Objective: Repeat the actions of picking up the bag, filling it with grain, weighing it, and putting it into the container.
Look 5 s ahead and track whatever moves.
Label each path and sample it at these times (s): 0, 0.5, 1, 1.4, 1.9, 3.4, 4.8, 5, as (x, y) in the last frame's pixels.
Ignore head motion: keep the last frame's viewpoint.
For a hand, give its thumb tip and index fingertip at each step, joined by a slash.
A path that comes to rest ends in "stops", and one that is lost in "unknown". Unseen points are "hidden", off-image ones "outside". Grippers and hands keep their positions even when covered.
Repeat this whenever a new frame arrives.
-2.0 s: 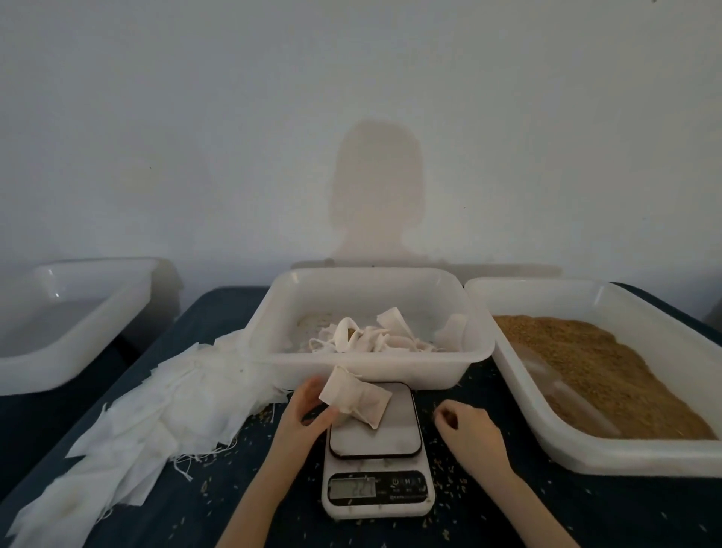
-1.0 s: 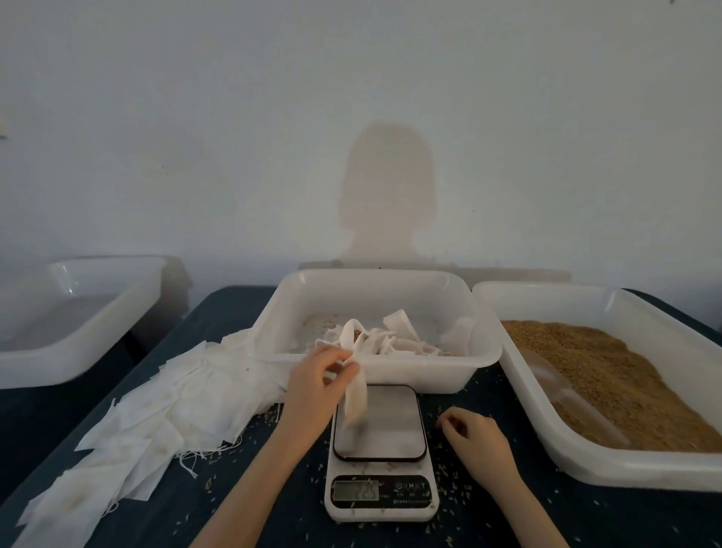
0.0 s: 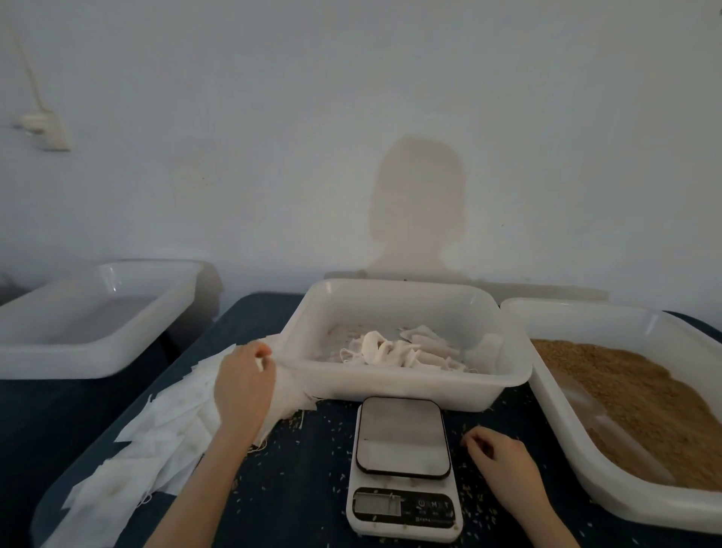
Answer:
white drawstring bag: hidden (259, 383) (330, 374) (399, 382) (417, 406) (444, 420) (462, 430) (468, 431)
clear plastic scoop: (598, 418) (598, 418) (598, 418) (598, 418) (598, 418) (598, 418) (662, 450) (656, 452)
left hand: (263, 357)/(271, 351) (238, 368)/(245, 367) (328, 335)/(334, 344) (396, 350)/(397, 359) (430, 369)/(428, 380) (459, 435)/(458, 406) (470, 436)/(472, 425) (479, 440)/(483, 423)
right hand: (463, 439)/(459, 452) (464, 439)/(458, 451) (435, 402)/(429, 401) (418, 382)/(407, 385) (409, 381)/(415, 397) (460, 413)/(463, 430) (692, 443)/(685, 453) (686, 458)/(667, 453)

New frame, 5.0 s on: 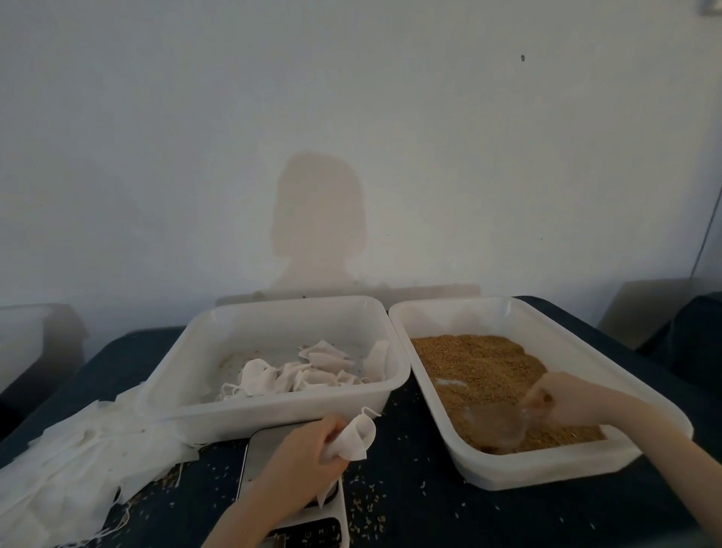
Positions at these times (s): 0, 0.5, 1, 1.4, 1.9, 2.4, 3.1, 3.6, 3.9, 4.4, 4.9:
white drawstring bag: (349, 446) (344, 447) (335, 443) (321, 437) (325, 442) (317, 439) (310, 429) (294, 454) (281, 454) (281, 454) (256, 452)
clear plastic scoop: (504, 425) (498, 372) (465, 358) (386, 408) (368, 424) (323, 395) (396, 358) (447, 414) (410, 458) stops
left hand: (358, 453)/(362, 435) (350, 453)/(350, 443) (344, 447)/(344, 436) (329, 444)/(325, 420) (334, 449)/(329, 412) (332, 433)/(317, 420) (310, 413)/(307, 406) (297, 458)/(298, 434) (256, 460)/(250, 429) (226, 464)/(236, 461) (232, 463)/(241, 459)
right hand: (528, 423)/(516, 423) (525, 384)/(519, 385) (496, 376)/(485, 358) (439, 408)/(418, 390) (424, 412)/(395, 403) (382, 350)/(357, 362) (446, 361)/(441, 354) (468, 402)/(484, 415) (391, 393)/(398, 414) (357, 456)/(359, 474) (240, 432)/(266, 439)

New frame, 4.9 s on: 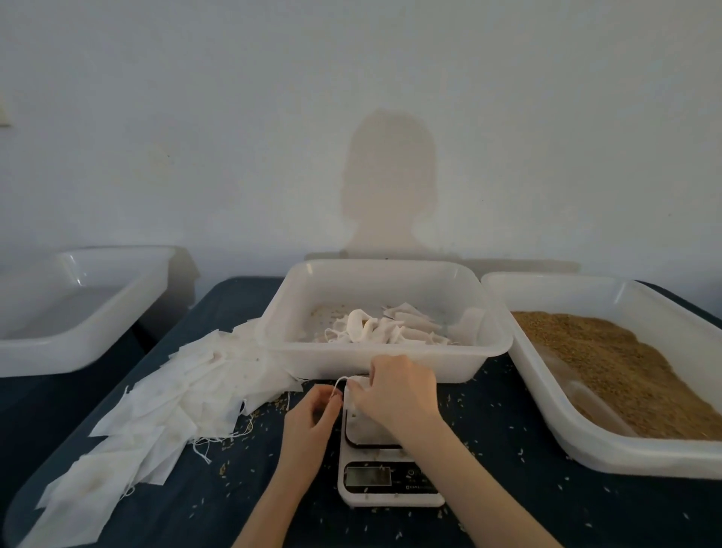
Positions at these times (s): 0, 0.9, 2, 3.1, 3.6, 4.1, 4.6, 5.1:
white drawstring bag: (358, 392) (385, 378) (353, 380) (413, 376) (422, 381) (421, 377) (412, 369) (408, 376)
clear plastic scoop: (570, 388) (570, 388) (603, 378) (510, 351) (503, 350) (497, 334) (488, 328) (519, 332)
left hand: (340, 398)/(347, 395) (394, 399)/(391, 388) (370, 394)/(351, 375) (426, 389)/(421, 362) (438, 390)/(428, 370) (438, 379)/(426, 374) (432, 363)/(417, 368) (418, 363)/(410, 354)
right hand: (350, 371)/(372, 381) (548, 330)/(557, 343) (641, 391)/(627, 380) (560, 359)/(544, 338) (552, 329)/(516, 315) (569, 286)/(504, 283) (549, 311)/(506, 298) (560, 359)/(548, 338)

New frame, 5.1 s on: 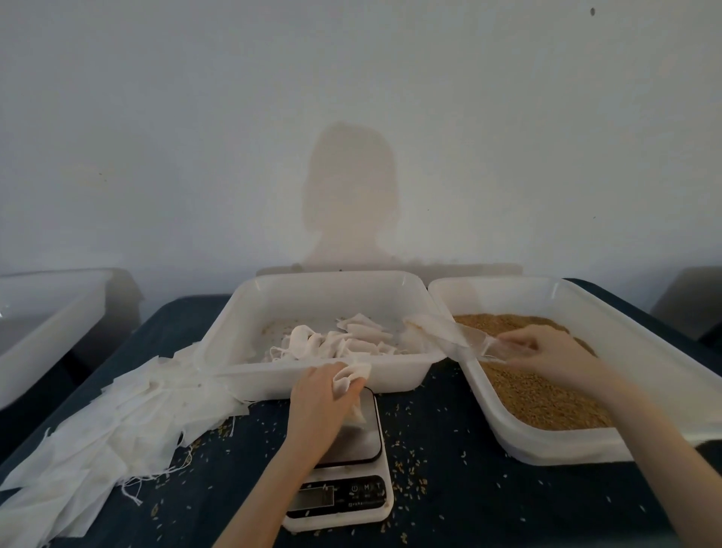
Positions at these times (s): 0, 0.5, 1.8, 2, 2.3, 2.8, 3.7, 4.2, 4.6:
white drawstring bag: (352, 390) (336, 411) (324, 420) (324, 420) (325, 420) (327, 413) (343, 340) stops
clear plastic scoop: (451, 339) (504, 376) (508, 390) stops
left hand: (361, 376)/(354, 367) (331, 402)/(332, 402) (274, 420)/(286, 419) (282, 423)/(292, 415) (292, 430)/(294, 420) (304, 397)/(313, 389) (273, 340)/(282, 333) (198, 412)/(206, 396) (165, 380)/(174, 378)
right hand: (492, 361)/(481, 342) (510, 376)/(537, 399) (394, 419)/(387, 426) (395, 419)/(386, 426) (394, 419)/(386, 426) (396, 416)/(387, 427) (395, 419)/(387, 429) (395, 421)/(385, 429) (368, 407)/(356, 408)

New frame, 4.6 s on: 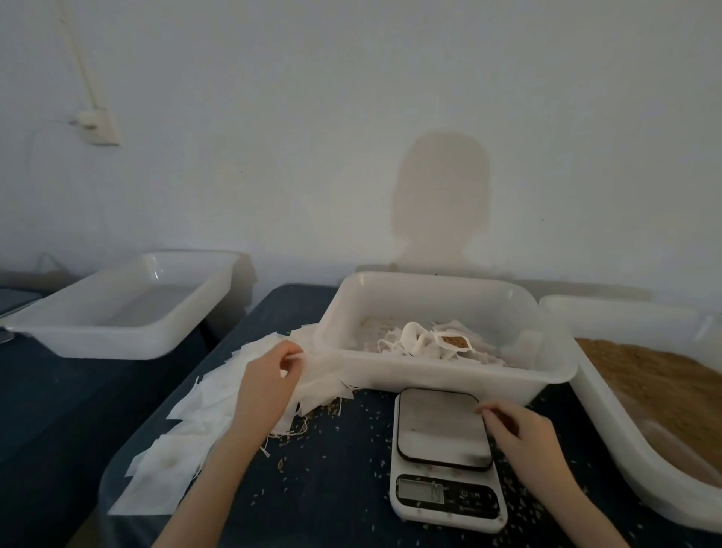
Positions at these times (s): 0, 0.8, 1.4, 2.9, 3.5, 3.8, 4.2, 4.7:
white drawstring bag: (307, 373) (373, 384) (414, 392) (512, 397) (524, 402) (518, 400) (516, 401) (508, 402)
clear plastic scoop: (652, 429) (652, 429) (652, 429) (678, 415) (691, 449) (714, 446) (707, 446) (695, 397)
left hand: (296, 353)/(304, 353) (362, 363)/(359, 358) (407, 361)/(406, 347) (518, 411)/(519, 393) (532, 418)/(534, 404) (527, 415)/(530, 402) (525, 414)/(527, 400) (516, 416)/(517, 406)
right hand: (481, 416)/(471, 413) (377, 376)/(388, 393) (419, 377)/(401, 378) outside outside outside outside outside

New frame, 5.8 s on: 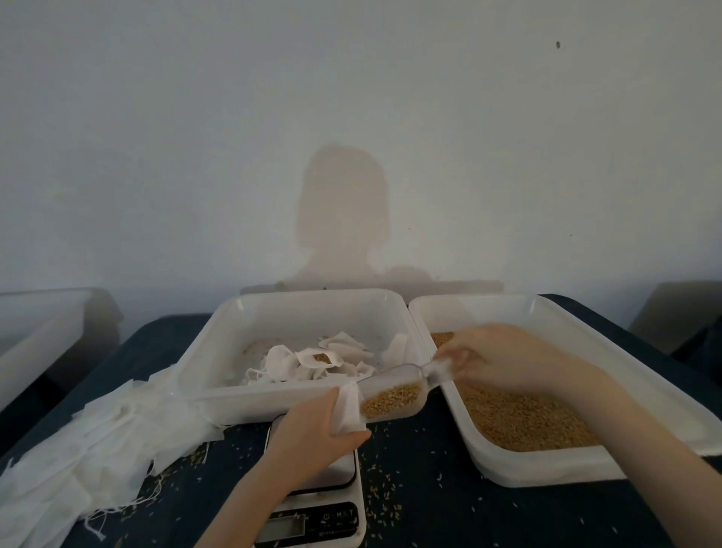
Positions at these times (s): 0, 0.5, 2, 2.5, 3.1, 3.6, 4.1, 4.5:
white drawstring bag: (346, 412) (336, 397) (340, 405) (309, 438) (294, 456) (274, 460) (305, 410) (347, 403)
clear plastic scoop: (398, 390) (371, 357) (498, 368) (491, 407) stops
left hand: (369, 430)/(353, 396) (362, 406)/(340, 399) (356, 406)/(354, 403) (327, 447)/(321, 413) (265, 482)/(263, 422) (243, 458)/(246, 432) (342, 418)/(309, 366) (353, 426)/(351, 387)
right hand: (444, 371)/(426, 359) (409, 309)/(377, 302) (552, 387)/(552, 379) (508, 406)/(531, 404) (355, 412)/(355, 413) (270, 441)/(280, 442) (303, 391)/(298, 400) (459, 335)/(458, 347)

